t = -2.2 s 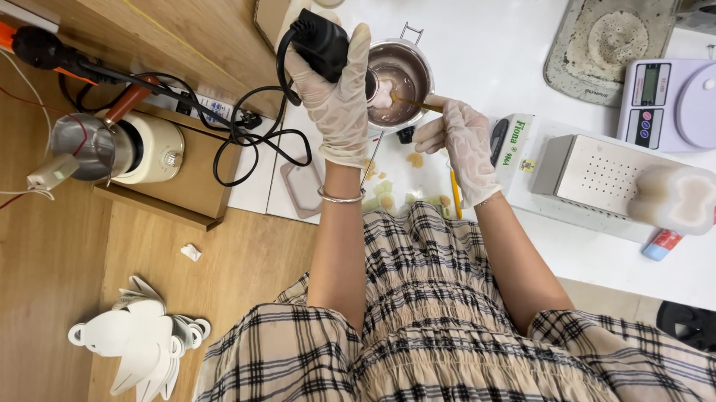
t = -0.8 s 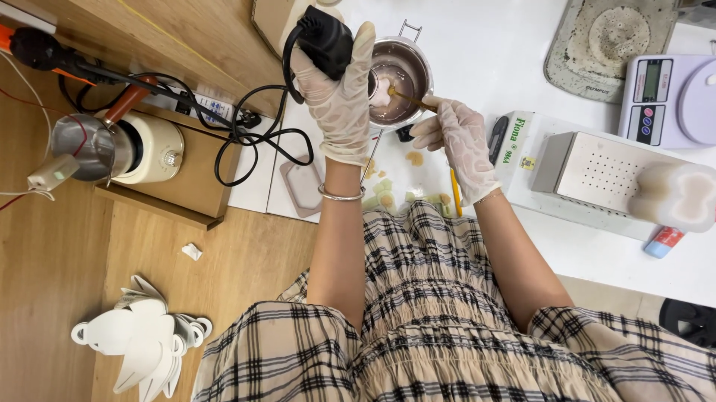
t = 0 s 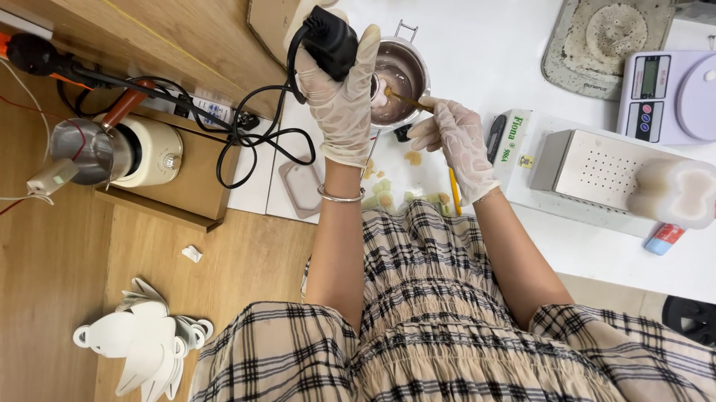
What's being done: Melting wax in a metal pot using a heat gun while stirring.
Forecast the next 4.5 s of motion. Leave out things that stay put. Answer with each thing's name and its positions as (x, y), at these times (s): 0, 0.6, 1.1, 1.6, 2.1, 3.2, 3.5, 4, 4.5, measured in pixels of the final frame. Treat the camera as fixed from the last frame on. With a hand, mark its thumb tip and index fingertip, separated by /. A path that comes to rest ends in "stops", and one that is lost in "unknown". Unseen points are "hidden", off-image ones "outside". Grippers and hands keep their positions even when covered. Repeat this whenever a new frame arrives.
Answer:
black heat gun: (336, 50) (339, 46) (332, 44) (336, 27) (339, 18) (344, 18) (341, 18) (331, 22) (324, 27)
left hand: (375, 44)/(338, 24) (378, 44)/(340, 22) (371, 39)/(332, 19) (373, 25)/outside (375, 10)/outside (383, 2)/outside (376, 2)/outside (368, 8)/outside (356, 6)/outside

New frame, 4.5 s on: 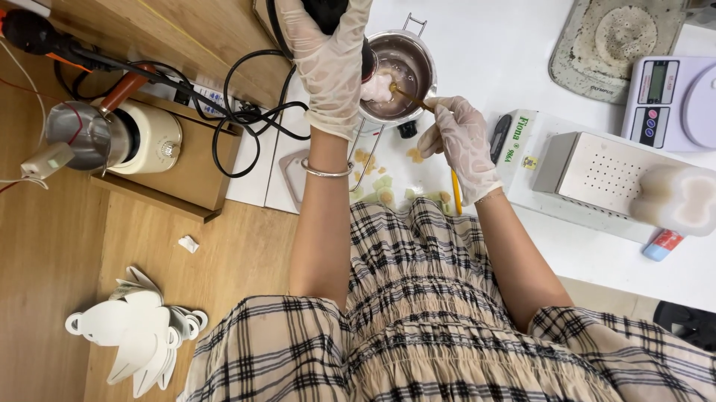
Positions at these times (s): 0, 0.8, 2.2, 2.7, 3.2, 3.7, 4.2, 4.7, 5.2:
black heat gun: (331, 19) (328, 20) (313, 23) stops
gold stirring spoon: (417, 100) (416, 101) (413, 93) (412, 93) (416, 94) (395, 101) (405, 102) (413, 102) (391, 106)
pale pink wax chunk: (378, 88) (378, 88) (379, 86) (378, 86) (379, 86) (377, 67) (391, 86) (379, 90) (382, 89)
left hand: outside (366, 3)/outside (351, 8)/outside stops
right hand: (442, 105)/(428, 107) (438, 105)/(425, 107) (435, 106)/(427, 97) (414, 119)/(416, 107) (426, 99)/(429, 103) (415, 101)/(414, 111) (417, 105)/(418, 109) (426, 117)/(442, 96) (357, 158)/(345, 152)

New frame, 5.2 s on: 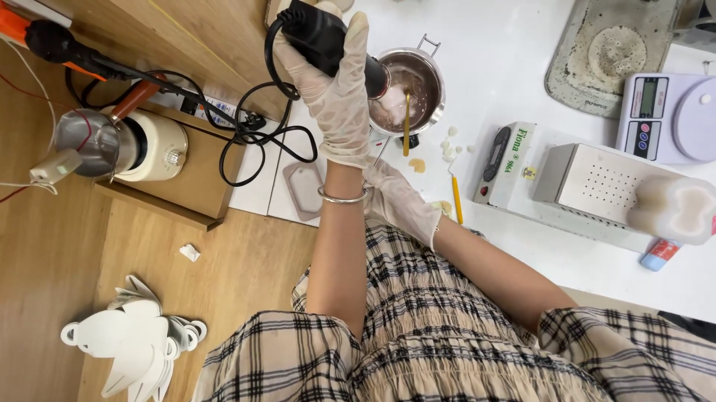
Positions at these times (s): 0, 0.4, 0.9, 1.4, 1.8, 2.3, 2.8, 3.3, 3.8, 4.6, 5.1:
black heat gun: (326, 45) (333, 44) (319, 46) (316, 49) (313, 49) (314, 46) (315, 46) (322, 38) (323, 35) (340, 53) (341, 88)
gold stirring spoon: (406, 124) (406, 124) (406, 124) (409, 103) (423, 72) (420, 90) (414, 90) (410, 86) (410, 84) (412, 89) (412, 92)
steel melting pot with wire handle: (403, 92) (390, 85) stops
pale pink wax chunk: (393, 103) (390, 103) (388, 104) (385, 104) (388, 98) (379, 106) (373, 95) (376, 82) (376, 79) (380, 75) (381, 74)
left hand: (364, 32)/(310, 13) (370, 33)/(315, 14) (355, 32)/(302, 15) (354, 35)/(300, 19) (350, 34)/(298, 20) (355, 34)/(297, 15) (353, 36)/(295, 17) (360, 28)/(299, 9) (361, 27)/(312, 10) (384, 51)/(323, 16) (387, 104)/(320, 50)
right hand: (366, 168)/(353, 162) (368, 160)/(359, 161) (395, 170)/(403, 164) (414, 111)/(413, 95) (439, 67)/(431, 63) (458, 66)/(440, 74) (454, 71)/(435, 79) (450, 69)/(433, 75) (449, 67)/(431, 74) (450, 75)/(430, 82) (448, 80)/(429, 87)

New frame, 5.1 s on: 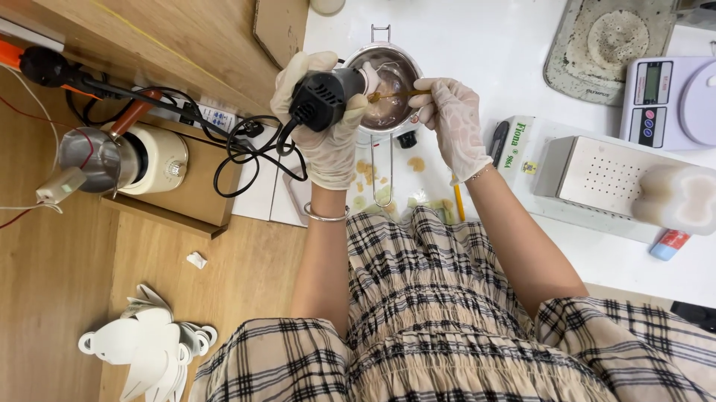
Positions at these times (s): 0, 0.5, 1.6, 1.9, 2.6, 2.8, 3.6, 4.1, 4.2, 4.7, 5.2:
black heat gun: (326, 97) (323, 94) (326, 90) (325, 89) (320, 94) (311, 91) (301, 80) (303, 80) (303, 81) (308, 76) (294, 80)
gold stirring spoon: (402, 94) (405, 93) (400, 105) (397, 113) (421, 107) (408, 109) (393, 101) (387, 107) (388, 108) (398, 103) (415, 101)
pale pink wax chunk: (368, 78) (374, 75) (380, 79) (386, 90) (382, 97) (372, 97) (360, 92) (356, 100) (358, 104) (374, 105) (374, 103)
left hand: (373, 111)/(302, 60) (364, 101)/(291, 65) (368, 92)/(295, 64) (365, 90)/(295, 64) (360, 93)/(294, 67) (351, 87)/(284, 64) (341, 73)/(273, 50) (344, 72)/(276, 47) (343, 73)/(276, 49) (349, 71)/(281, 43) (335, 72)/(263, 46)
right hand: (439, 79)/(420, 87) (441, 83)/(422, 87) (421, 106)/(408, 99) (404, 124)/(405, 103) (432, 110)/(432, 103) (430, 106)/(427, 107) (416, 99)/(408, 101) (411, 107)/(404, 117) (410, 111)/(404, 122) (417, 109)/(415, 107) (426, 102)/(426, 101)

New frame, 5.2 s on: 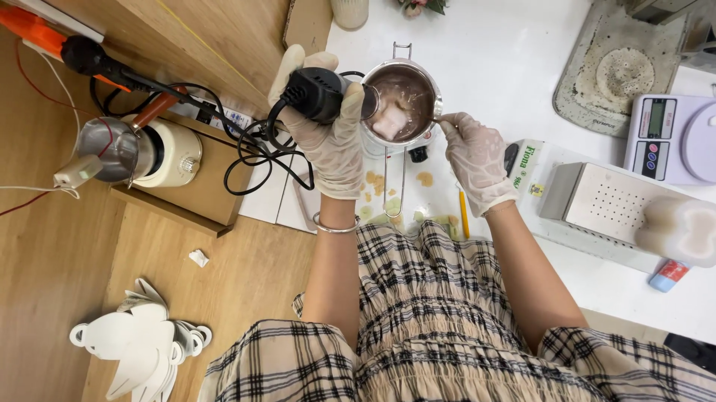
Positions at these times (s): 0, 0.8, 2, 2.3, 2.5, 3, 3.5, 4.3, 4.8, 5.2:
gold stirring spoon: (432, 121) (410, 126) (407, 130) stops
pale pink wax chunk: (392, 121) (380, 124) (378, 121) stops
left hand: (364, 92)/(296, 62) (367, 92)/(306, 62) (369, 87)/(308, 57) (363, 85)/(303, 57) (363, 82)/(302, 56) (363, 84)/(299, 54) (363, 84)/(300, 55) (360, 82)/(294, 54) (356, 76)/(290, 49) (354, 74)/(289, 51)
right hand: (443, 123)/(443, 122) (434, 137)/(427, 137) (429, 140)/(422, 140) stops

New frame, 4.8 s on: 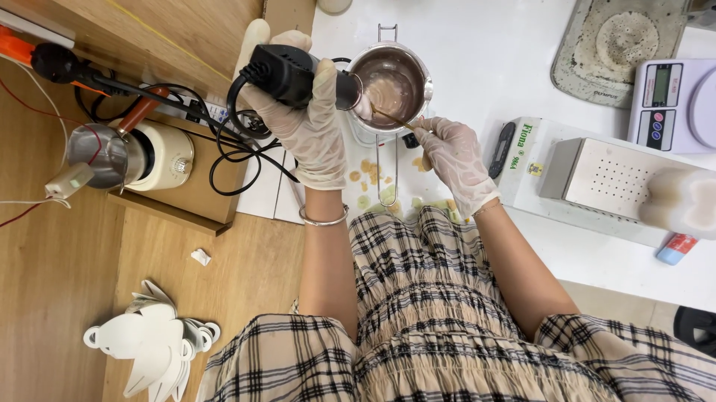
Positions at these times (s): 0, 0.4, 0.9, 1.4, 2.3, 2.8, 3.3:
black heat gun: (294, 79) (294, 77) (294, 79) (296, 81) (293, 79) (285, 81) (245, 160)
left hand: (333, 65)/(262, 41) (331, 63)/(262, 43) (334, 65)/(264, 41) (337, 68)/(267, 44) (332, 66)/(261, 47) (313, 66)/(229, 54) (270, 148)/(190, 125)

